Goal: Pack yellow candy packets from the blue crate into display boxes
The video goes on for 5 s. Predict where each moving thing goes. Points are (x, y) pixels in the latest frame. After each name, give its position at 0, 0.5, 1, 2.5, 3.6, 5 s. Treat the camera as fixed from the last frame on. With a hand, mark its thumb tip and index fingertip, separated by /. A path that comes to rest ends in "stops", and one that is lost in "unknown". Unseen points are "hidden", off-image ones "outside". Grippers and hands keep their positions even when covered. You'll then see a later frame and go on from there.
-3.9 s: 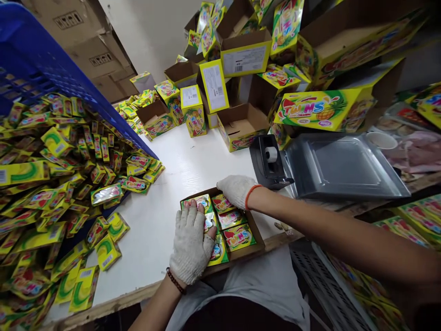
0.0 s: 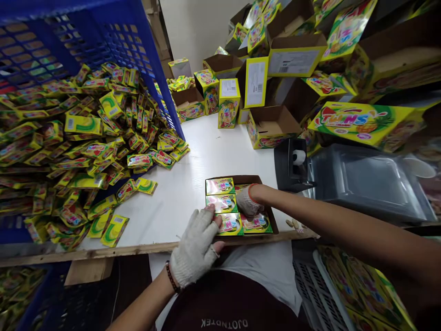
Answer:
yellow candy packet: (114, 230) (114, 226) (173, 205) hidden hidden hidden
yellow candy packet: (139, 161) (139, 161) (139, 161) (139, 161) (139, 161) (197, 162)
left hand: (215, 240)/(219, 218) (117, 239)/(109, 233) (171, 209)/(173, 199) (156, 188)/(145, 183) (235, 215)/(221, 190) (204, 167)/(194, 153)

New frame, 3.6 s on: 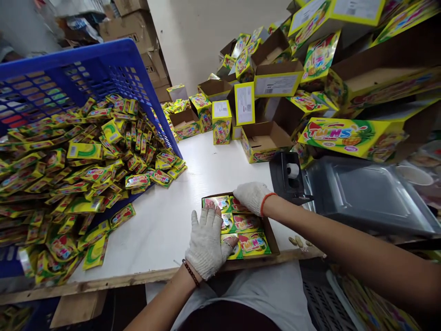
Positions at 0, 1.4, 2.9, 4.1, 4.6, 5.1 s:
yellow candy packet: (96, 252) (96, 252) (149, 224) hidden hidden hidden
yellow candy packet: (137, 181) (192, 182) hidden hidden hidden hidden
yellow candy packet: (94, 235) (94, 235) (94, 235) (94, 235) (110, 236) (208, 226)
left hand: (235, 236)/(219, 209) (199, 188)/(190, 173) (131, 235)/(148, 229) (212, 250)/(208, 238) (119, 237)/(114, 234) unknown
right hand: (241, 202)/(241, 200) (227, 212)/(226, 196) unknown

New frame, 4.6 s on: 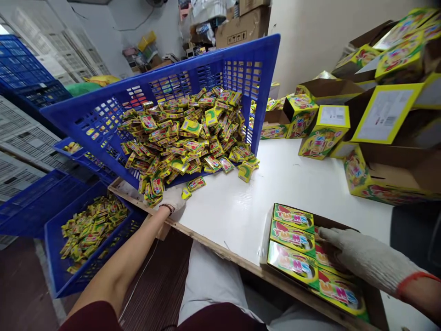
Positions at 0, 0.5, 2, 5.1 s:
yellow candy packet: (185, 193) (302, 232) hidden hidden

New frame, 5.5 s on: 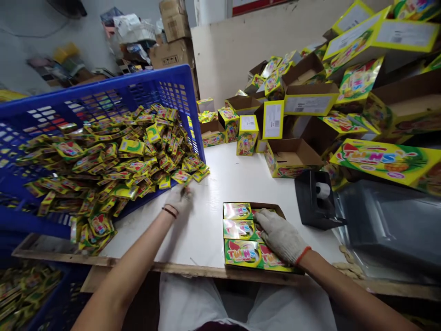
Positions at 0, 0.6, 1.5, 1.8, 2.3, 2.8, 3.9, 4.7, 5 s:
yellow candy packet: (185, 191) (239, 210) hidden hidden hidden hidden hidden hidden hidden
yellow candy packet: (181, 177) (181, 177) (181, 177) (181, 177) (180, 175) (228, 214) hidden hidden hidden
yellow candy packet: hidden hidden hidden hidden hidden (199, 201) (199, 201) (247, 220) (267, 228)
left hand: (185, 177)/(186, 181) (243, 215)/(240, 202) (242, 215)/(242, 207) (215, 188)/(212, 178) (205, 174)/(199, 167) (231, 235)/(228, 190) (224, 219)/(221, 203) (256, 218)/(257, 213) (221, 193)/(214, 178)
right hand: (260, 225)/(252, 220) (265, 206)/(260, 203) (258, 225)/(253, 209) (257, 224)/(252, 212) (258, 224)/(251, 212) (262, 212)/(260, 196) (277, 246)/(273, 234) unknown

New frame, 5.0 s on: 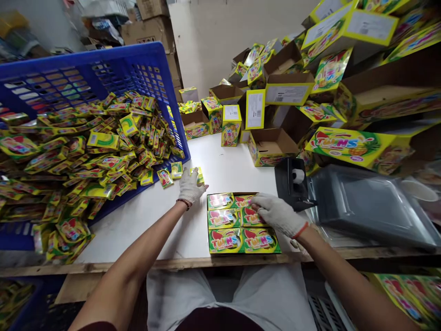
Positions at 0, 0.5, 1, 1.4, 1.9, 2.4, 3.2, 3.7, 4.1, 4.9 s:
clear plastic lid: (372, 204) (372, 204) (372, 204) (372, 204) (372, 204) (380, 198) (381, 198) (385, 226) (240, 220) (242, 224)
yellow candy packet: (198, 175) (208, 177) (225, 200) hidden hidden hidden hidden hidden hidden hidden
left hand: (207, 185)/(200, 170) (200, 172)/(200, 173) (222, 199)/(217, 187) (225, 208)/(221, 194) (252, 223)/(245, 198) (250, 234)/(246, 208) (253, 235)/(247, 209) (245, 181)/(228, 139) (211, 187)/(211, 193) (248, 209)/(249, 196)
right hand: (255, 206)/(253, 211) (251, 202)/(245, 193) (248, 186)/(248, 191) (243, 197)/(240, 192) (251, 203)/(250, 189) (346, 203)/(351, 209) (345, 201)/(344, 204) (320, 200)/(338, 205) (250, 186)/(252, 189) (259, 192)/(261, 198)

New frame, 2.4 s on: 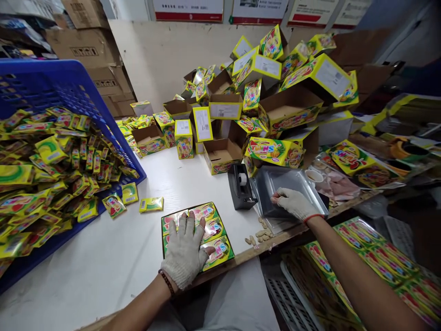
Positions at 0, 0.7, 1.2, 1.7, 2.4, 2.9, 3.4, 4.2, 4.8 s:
clear plastic lid: (289, 189) (289, 189) (260, 226) (194, 237) stops
strip of clear tape: hidden hidden hidden hidden hidden hidden hidden (253, 207) (231, 218)
left hand: (208, 246)/(203, 220) (210, 247)/(203, 221) (172, 205)/(161, 163) (166, 207)/(166, 214) (203, 222)/(203, 208) (216, 220)/(218, 206) (228, 237)/(220, 209) stops
right hand: (273, 197)/(278, 201) (273, 195)/(273, 198) (235, 208)/(249, 209) (203, 199)/(205, 201) (211, 202)/(213, 208) (222, 230)/(224, 235) (242, 232)/(238, 228) (252, 208)/(252, 218) (230, 224)/(238, 227)

